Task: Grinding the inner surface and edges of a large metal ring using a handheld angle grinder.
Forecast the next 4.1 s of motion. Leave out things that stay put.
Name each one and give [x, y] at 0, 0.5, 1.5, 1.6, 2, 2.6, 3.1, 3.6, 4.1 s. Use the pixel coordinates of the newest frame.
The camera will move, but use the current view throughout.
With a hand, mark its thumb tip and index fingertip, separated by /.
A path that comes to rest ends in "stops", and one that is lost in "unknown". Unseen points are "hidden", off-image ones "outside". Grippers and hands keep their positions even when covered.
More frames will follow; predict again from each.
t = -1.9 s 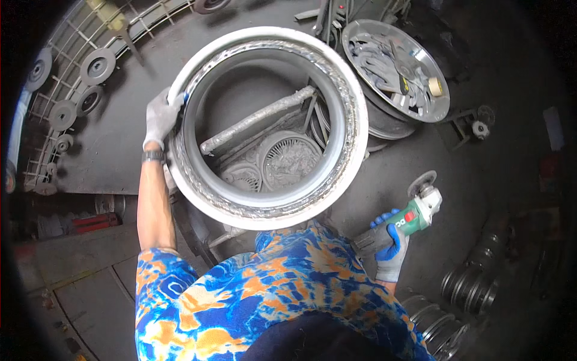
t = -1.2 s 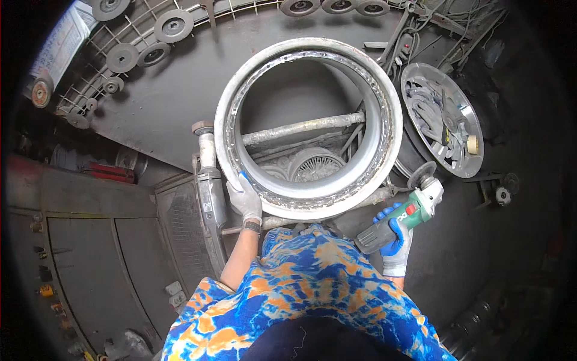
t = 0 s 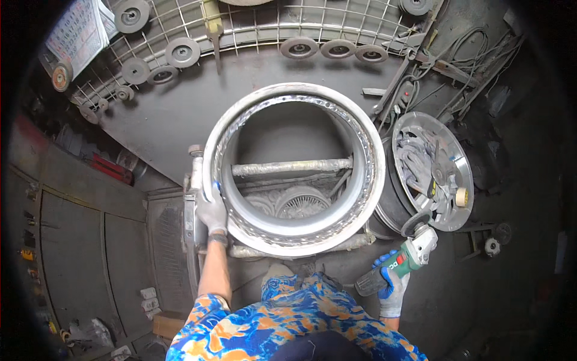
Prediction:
green and silver angle grinder: [402, 259] [394, 222] [405, 224] [404, 225] [401, 217] [325, 177] [297, 146] [293, 133] [262, 150]
left hand: [215, 184]/[206, 183] [326, 246]/[311, 212] [381, 269]/[371, 245] [382, 269]/[372, 247] [380, 274]/[378, 250] [337, 203]/[340, 180] [296, 159]/[302, 156] [294, 154]/[302, 148] [273, 167]/[270, 156]
right hand: [388, 269]/[395, 250] [382, 241]/[386, 207] [426, 216]/[400, 214] [421, 218]/[400, 215] [387, 246]/[382, 221] [313, 222]/[335, 178] [292, 177]/[314, 145] [291, 161]/[308, 127] [274, 176]/[279, 136]

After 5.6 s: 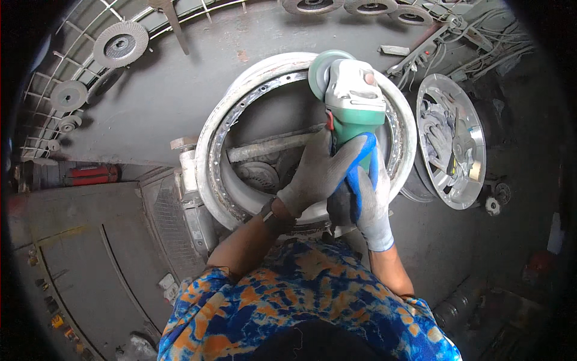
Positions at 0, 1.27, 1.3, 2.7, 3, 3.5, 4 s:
green and silver angle grinder: [353, 125] [325, 125] [318, 126] [319, 121] [317, 122] [327, 119] [305, 126]
left hand: [357, 147]/[353, 132] [339, 155]/[338, 134] [332, 154]/[331, 133] [330, 150]/[333, 131] [327, 149]/[328, 134] [338, 154]/[343, 129] [323, 156]/[320, 132]
right hand: [348, 170]/[362, 131] [336, 187]/[350, 130] [331, 189]/[342, 129] [329, 184]/[345, 127] [331, 184]/[344, 122] [331, 178]/[356, 123] [318, 188]/[337, 122]

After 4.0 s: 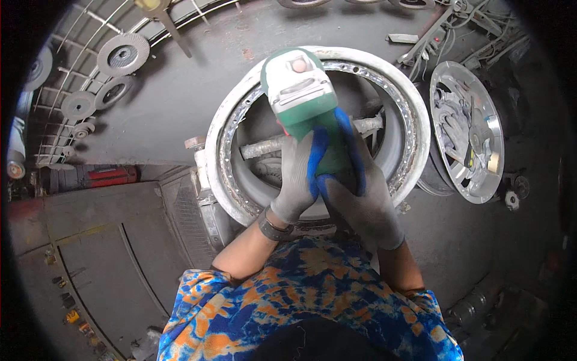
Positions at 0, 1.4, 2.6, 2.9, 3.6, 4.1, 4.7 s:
green and silver angle grinder: [310, 119] [436, 170] [353, 137] [284, 154] [344, 115] [367, 107] [373, 107]
left hand: [330, 149]/[326, 125] [230, 123]/[216, 116] [316, 182]/[321, 159] [300, 166]/[306, 143] [357, 147]/[359, 129] [378, 136]/[381, 131] [389, 137]/[386, 124]
right hand: [325, 182]/[342, 114] [419, 207]/[433, 167] [360, 195]/[356, 129] [315, 206]/[310, 132] [346, 169]/[363, 115] [369, 159]/[388, 111] [375, 156]/[390, 112]

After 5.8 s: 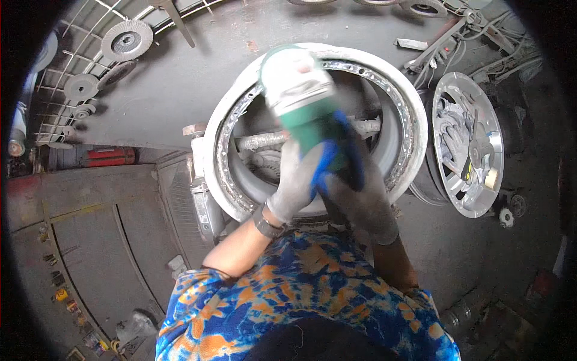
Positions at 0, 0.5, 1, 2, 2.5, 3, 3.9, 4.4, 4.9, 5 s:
green and silver angle grinder: [308, 116] [376, 108] [296, 126] [331, 140] [300, 136] [298, 127] [296, 126] [347, 115] [302, 121] [316, 116]
left hand: [329, 141]/[329, 131] [383, 126]/[383, 123] [311, 145]/[321, 126] [345, 176]/[342, 144] [317, 165]/[317, 139] [316, 156]/[317, 130] [315, 155]/[317, 130] [348, 146]/[353, 119] [322, 152]/[323, 125] [331, 153]/[335, 125]
right hand: [323, 174]/[339, 113] [380, 166]/[388, 126] [320, 181]/[331, 116] [321, 190]/[341, 139] [298, 175]/[316, 122] [301, 161]/[319, 108] [300, 153]/[317, 103] [323, 145]/[360, 109] [307, 150]/[324, 99] [315, 149]/[338, 101]

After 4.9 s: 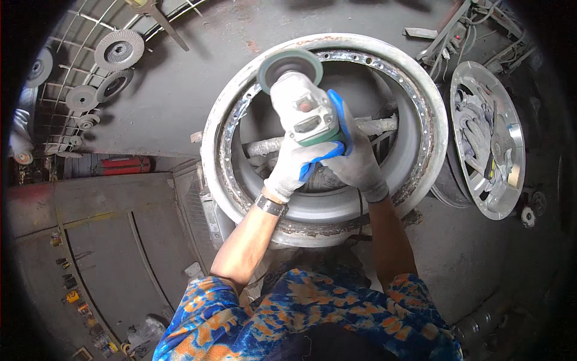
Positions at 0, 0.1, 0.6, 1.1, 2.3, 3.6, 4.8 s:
green and silver angle grinder: [309, 121] [324, 114] [306, 123] [333, 112] [332, 113] [302, 125] [358, 107]
left hand: [332, 154]/[332, 124] [343, 154]/[345, 123] [329, 156]/[330, 131] [343, 153]/[353, 124] [348, 151]/[346, 113] [332, 163]/[324, 124] [370, 142]/[364, 111]
right hand: [316, 152]/[331, 95] [324, 150]/[346, 96] [316, 154]/[332, 100] [326, 148]/[356, 99] [332, 144]/[360, 98] [315, 159]/[324, 105] [344, 145]/[369, 102]

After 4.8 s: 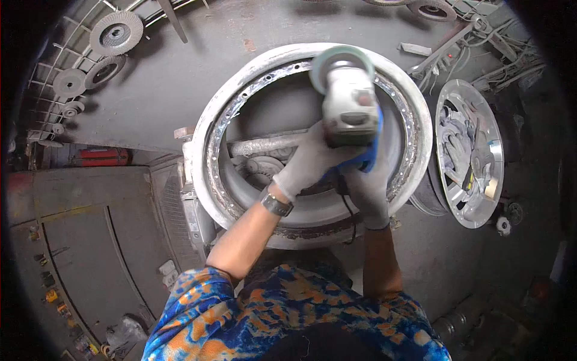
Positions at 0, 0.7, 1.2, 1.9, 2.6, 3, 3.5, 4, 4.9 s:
green and silver angle grinder: [350, 117] [326, 122] [294, 133] [301, 127] [347, 119] [332, 115] [249, 156] [290, 125] [334, 115]
left hand: [359, 152]/[354, 121] [340, 151]/[335, 118] [312, 156]/[309, 127] [317, 157]/[315, 125] [347, 143]/[351, 121] [338, 138]/[342, 120] [272, 172]/[277, 146] [302, 154]/[306, 128] [339, 142]/[342, 119]
right hand: [334, 153]/[360, 113] [322, 161]/[344, 109] [305, 172]/[315, 112] [309, 175]/[324, 111] [339, 165]/[358, 110] [336, 168]/[356, 101] [267, 197]/[278, 114] [293, 172]/[323, 99] [329, 165]/[355, 103]

